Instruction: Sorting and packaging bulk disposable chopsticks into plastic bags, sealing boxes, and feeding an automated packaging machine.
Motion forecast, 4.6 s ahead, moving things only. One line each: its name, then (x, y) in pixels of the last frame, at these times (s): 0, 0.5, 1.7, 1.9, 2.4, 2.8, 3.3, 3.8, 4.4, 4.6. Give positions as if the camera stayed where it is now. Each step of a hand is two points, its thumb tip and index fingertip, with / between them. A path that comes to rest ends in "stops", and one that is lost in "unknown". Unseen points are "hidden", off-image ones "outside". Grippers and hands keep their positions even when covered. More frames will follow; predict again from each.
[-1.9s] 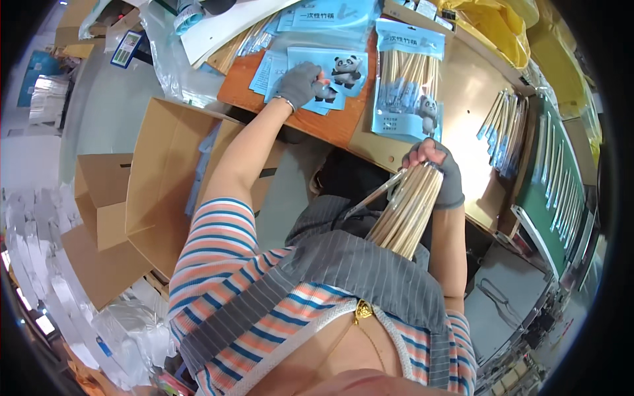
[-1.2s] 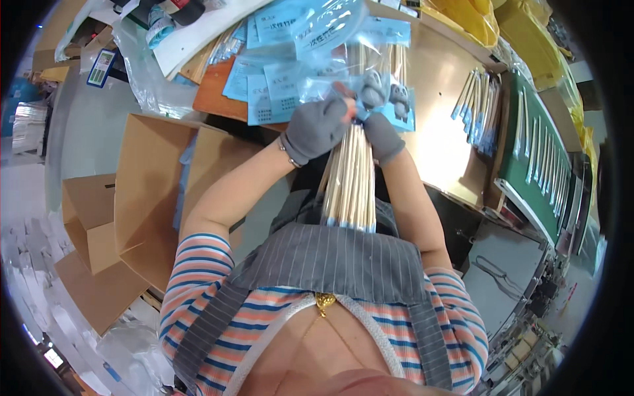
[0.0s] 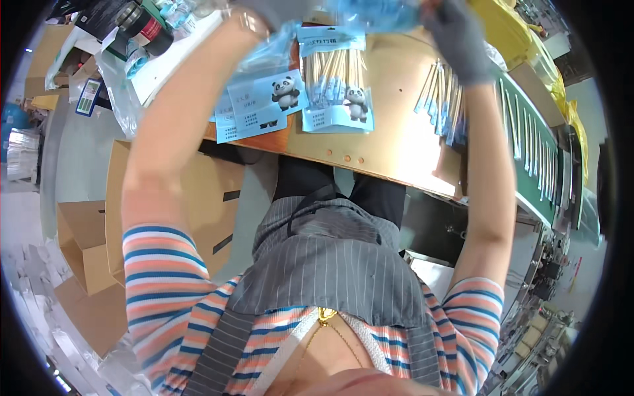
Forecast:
bundle of wrapped chopsticks: (357, 112) (356, 53) (358, 166) (255, 141) (156, 211) hidden hidden hidden hidden hidden
blue panda plastic bag: (371, 13) (351, 70) (360, 153) (254, 143) (161, 215) hidden hidden hidden hidden hidden
filled blue panda bag of chopsticks: (335, 79) (335, 79) (349, 167) (248, 160) (171, 217) hidden hidden hidden hidden hidden
bundle of wrapped chopsticks: (443, 99) (443, 99) (443, 99) (443, 99) (443, 99) (443, 99) (443, 99) (447, 100) (433, 77) (417, 98)
left hand: outside (348, 66)/(340, 63) (351, 165)/(349, 145) (228, 162)/(241, 143) (148, 219)/(159, 218) (145, 153)/(148, 145) (356, 88)/(357, 88) (441, 86)/(426, 81) (425, 104)/(418, 56) (406, 129)/(410, 78)
right hand: (435, 15)/(437, 12) (367, 68)/(395, 39) (383, 167)/(369, 167) (286, 109)/(279, 118) (275, 97)/(267, 101) (378, 114)/(385, 106) (533, 146)/(534, 162) (458, 88)/(472, 106) (427, 94)/(433, 70) (404, 114)/(428, 73)

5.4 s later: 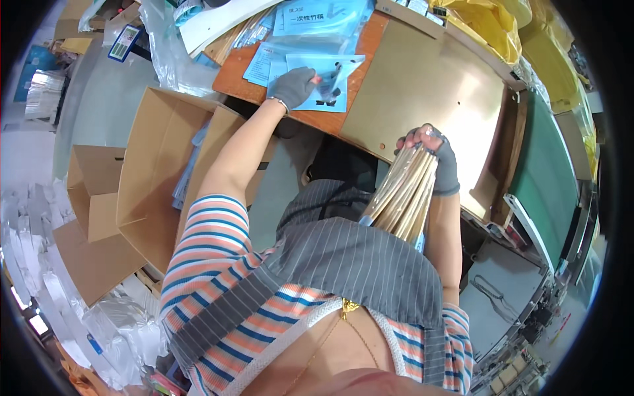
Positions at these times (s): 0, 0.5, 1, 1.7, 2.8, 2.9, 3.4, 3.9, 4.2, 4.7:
bundle of wrapped chopsticks: (404, 193) (392, 191) (414, 208) (512, 123) (410, 76) (411, 77) (562, 181) hidden hidden hidden
blue panda plastic bag: (319, 54) (411, 72) (423, 178) (493, 104) (393, 73) (394, 72) (419, 52) stops
left hand: (319, 81)/(311, 79) (396, 124)/(393, 117) (385, 215)/(384, 210) (497, 63)/(478, 52) (396, 107)/(409, 86) (393, 106)/(405, 85) (516, 286)/(523, 276) (553, 343)/(554, 338) unknown
right hand: (429, 135)/(418, 137) (394, 123)/(388, 106) (413, 218)/(412, 214) (529, 104)/(525, 99) (420, 161)/(445, 153) (421, 162)/(447, 155) (465, 308)/(469, 286) unknown

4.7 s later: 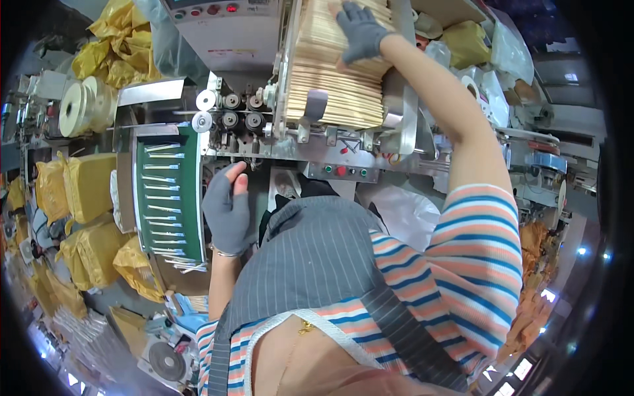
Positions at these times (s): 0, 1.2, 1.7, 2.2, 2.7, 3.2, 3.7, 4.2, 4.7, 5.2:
large stack of bare chopsticks: (339, 64) (321, 84) (329, 72) (332, 78) (331, 86) (338, 54) (336, 76) (335, 80) (333, 55) (341, 47)
a few bare chopsticks: hidden hidden (250, 88) (260, 98) (260, 95) (267, 91) (267, 99) (268, 95) stops
left hand: (243, 178)/(242, 167) (345, 118)/(347, 111) (262, 80)/(258, 86) (266, 98)/(262, 99) (260, 99)/(258, 100) (272, 93)/(268, 92) (270, 100)/(267, 97) (276, 89)/(272, 87) (271, 92)/(266, 86) (268, 97)/(265, 87)
right hand: (341, 62)/(332, 7) (354, 7)/outside (306, 60)/(315, 21) outside outside (327, 89)/(338, 53) outside outside/(325, 1) (335, 88)/(309, 29) (314, 111)/(316, 73)

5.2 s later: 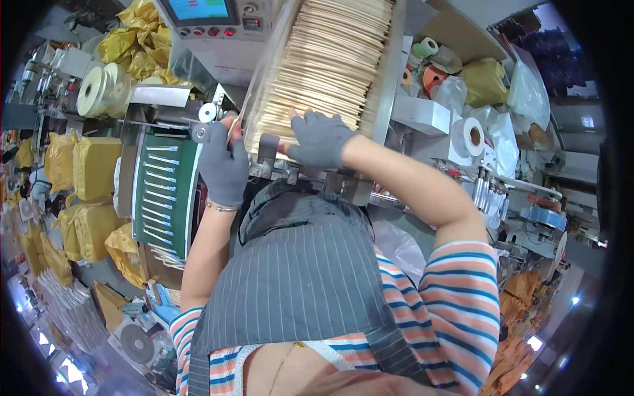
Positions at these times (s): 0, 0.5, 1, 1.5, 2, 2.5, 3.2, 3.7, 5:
large stack of bare chopsticks: (325, 79) (311, 101) (311, 101) (311, 101) (311, 101) (311, 101) (311, 101) (316, 107) (321, 107)
a few bare chopsticks: (234, 125) (231, 127) (230, 131) (229, 129) (231, 121) (235, 120) (214, 98) (177, 241) (199, 243)
left hand: (235, 129)/(234, 119) (237, 125)/(235, 120) (234, 128)/(234, 123) (233, 127)/(232, 121) (234, 125)/(232, 121) (236, 124)/(234, 121) (200, 66)/(213, 65) (170, 225)/(177, 216) (189, 228)/(202, 222)
right hand: (283, 145)/(296, 105) (434, 50)/(428, 47) (355, 69)/(356, 68) (352, 67)/(350, 64) (347, 69)/(347, 65) (346, 61)/(353, 59) (294, 52)/(289, 45) (325, 16)/(330, 3) outside

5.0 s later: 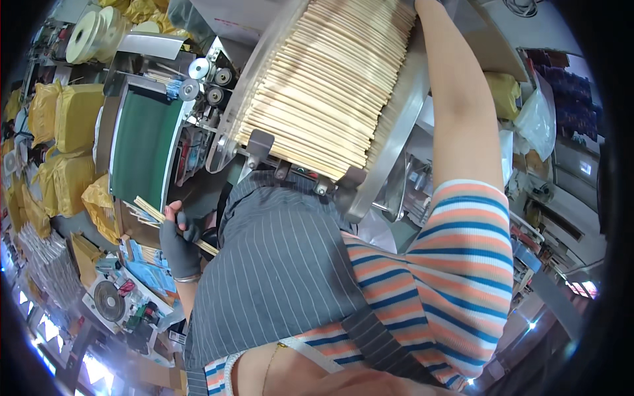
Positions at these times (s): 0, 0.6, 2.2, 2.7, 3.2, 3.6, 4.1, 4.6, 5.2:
a few bare chopsticks: (174, 226) (181, 227) (126, 249) hidden hidden hidden hidden hidden hidden
bundle of wrapped chopsticks: (144, 215) (144, 215) (143, 217) (147, 214) (150, 214) (148, 225) (158, 241) (186, 257) (188, 255)
left hand: (164, 210)/(179, 203) (171, 212)/(186, 205) (135, 252)/(140, 249) (146, 223)/(155, 225) (137, 222)/(147, 218) (143, 241)/(141, 235) (165, 253)/(156, 247) (175, 271)/(173, 271) (182, 280)/(180, 280)
right hand: outside (386, 31)/(387, 27) (145, 226)/(139, 214) (143, 210)/(142, 190) (137, 205)/(142, 193) (141, 235)/(140, 231) (160, 264)/(145, 251) (169, 267)/(169, 265) (167, 267)/(168, 265)

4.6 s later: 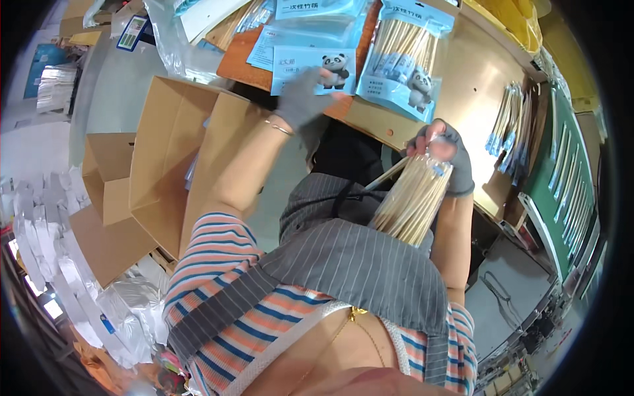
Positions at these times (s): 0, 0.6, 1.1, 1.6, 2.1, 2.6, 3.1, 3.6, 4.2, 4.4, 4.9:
bundle of wrapped chopsticks: (415, 198) (400, 189) (367, 178) (381, 192) (410, 189) (415, 172) (477, 127) (509, 102) (508, 99) (493, 106) (452, 95)
blue panda plastic bag: (315, 42) (308, 56) (318, 45) (362, 99) (402, 152) (408, 141) (480, 130) (497, 110) (502, 107) (500, 112) (462, 90)
left hand: (341, 101)/(335, 90) (286, 99)/(287, 90) (332, 93)/(326, 86) (373, 160)/(384, 144) (395, 219)/(406, 212) (433, 195)/(445, 187) (560, 107)/(542, 95) (534, 60)/(512, 58) (559, 75)/(538, 63) (489, 60)/(474, 52) (474, 71)/(500, 85)
right hand: (435, 148)/(427, 141) (420, 128)/(413, 125) (356, 119)/(342, 95) (406, 137)/(387, 128) (416, 222)/(423, 215) (441, 203)/(452, 199) (563, 221)/(580, 188) (594, 221)/(593, 168) (568, 124)/(566, 113) (560, 126)/(551, 109) (552, 82)/(533, 53)

